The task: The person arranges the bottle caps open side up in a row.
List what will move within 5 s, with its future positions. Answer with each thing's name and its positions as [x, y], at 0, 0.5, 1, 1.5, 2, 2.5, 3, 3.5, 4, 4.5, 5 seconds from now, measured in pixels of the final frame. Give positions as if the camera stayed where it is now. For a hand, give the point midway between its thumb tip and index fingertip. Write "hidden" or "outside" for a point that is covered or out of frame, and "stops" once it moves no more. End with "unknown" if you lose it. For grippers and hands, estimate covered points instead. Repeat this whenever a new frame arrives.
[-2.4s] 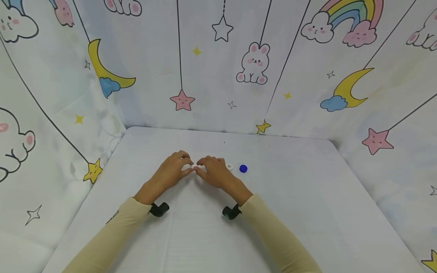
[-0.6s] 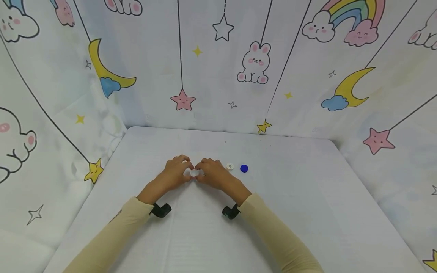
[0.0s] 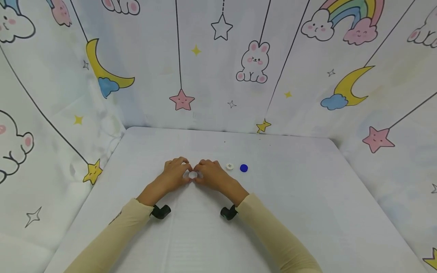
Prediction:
white bottle cap with dark print: hidden hidden [206, 175] [206, 175] [206, 176] [206, 176] [207, 174] [211, 172] [211, 172] [210, 165] [211, 167]
left hand: [193, 177] [193, 177] [202, 176] [206, 178] [206, 178] [206, 178] [207, 177] [210, 174] [212, 173] [208, 169] [208, 169]
right hand: [194, 177] [195, 176] [206, 174] [209, 179] [207, 179] [208, 178] [208, 177] [211, 175] [213, 174] stops

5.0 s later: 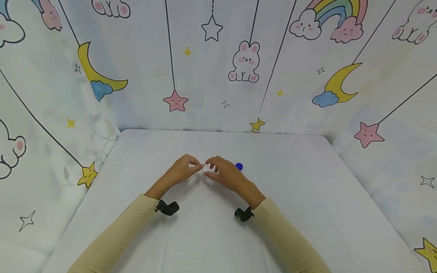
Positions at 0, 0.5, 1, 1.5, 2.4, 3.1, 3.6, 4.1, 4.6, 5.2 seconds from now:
left hand: [202, 169] [204, 169] [204, 174] [204, 175] [204, 176] [209, 173] [219, 167] [225, 165] stops
right hand: [206, 170] [207, 172] [207, 174] [206, 176] [206, 177] [214, 172] [226, 166] stops

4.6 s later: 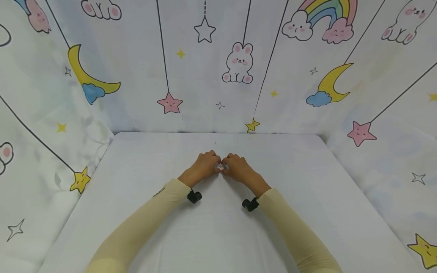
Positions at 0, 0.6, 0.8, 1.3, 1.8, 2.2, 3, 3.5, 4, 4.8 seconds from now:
white bottle cap with gold mark: [221, 166] [220, 167] [220, 167] [220, 166] [219, 166] [220, 166] [218, 164] [217, 167] [216, 171] [216, 176]
left hand: [221, 168] [221, 169] [220, 168] [220, 168] [220, 168] [220, 168] [216, 164] [214, 166] [215, 173] [216, 178]
right hand: [223, 169] [223, 169] [222, 169] [222, 168] [221, 168] [221, 168] [218, 166] [218, 170] [218, 175] [217, 179]

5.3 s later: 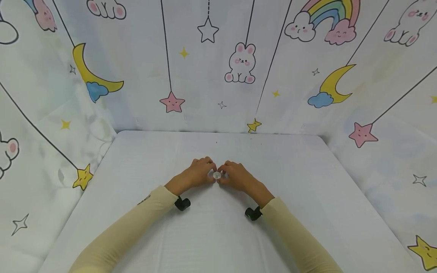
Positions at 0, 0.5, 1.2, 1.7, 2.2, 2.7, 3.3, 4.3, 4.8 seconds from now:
left hand: [217, 177] [222, 170] [234, 168] [236, 169] [236, 169] [236, 169] [236, 169] [233, 170] [232, 165]
right hand: [219, 178] [226, 171] [238, 169] [239, 170] [239, 169] [239, 169] [239, 169] [235, 170] [234, 165]

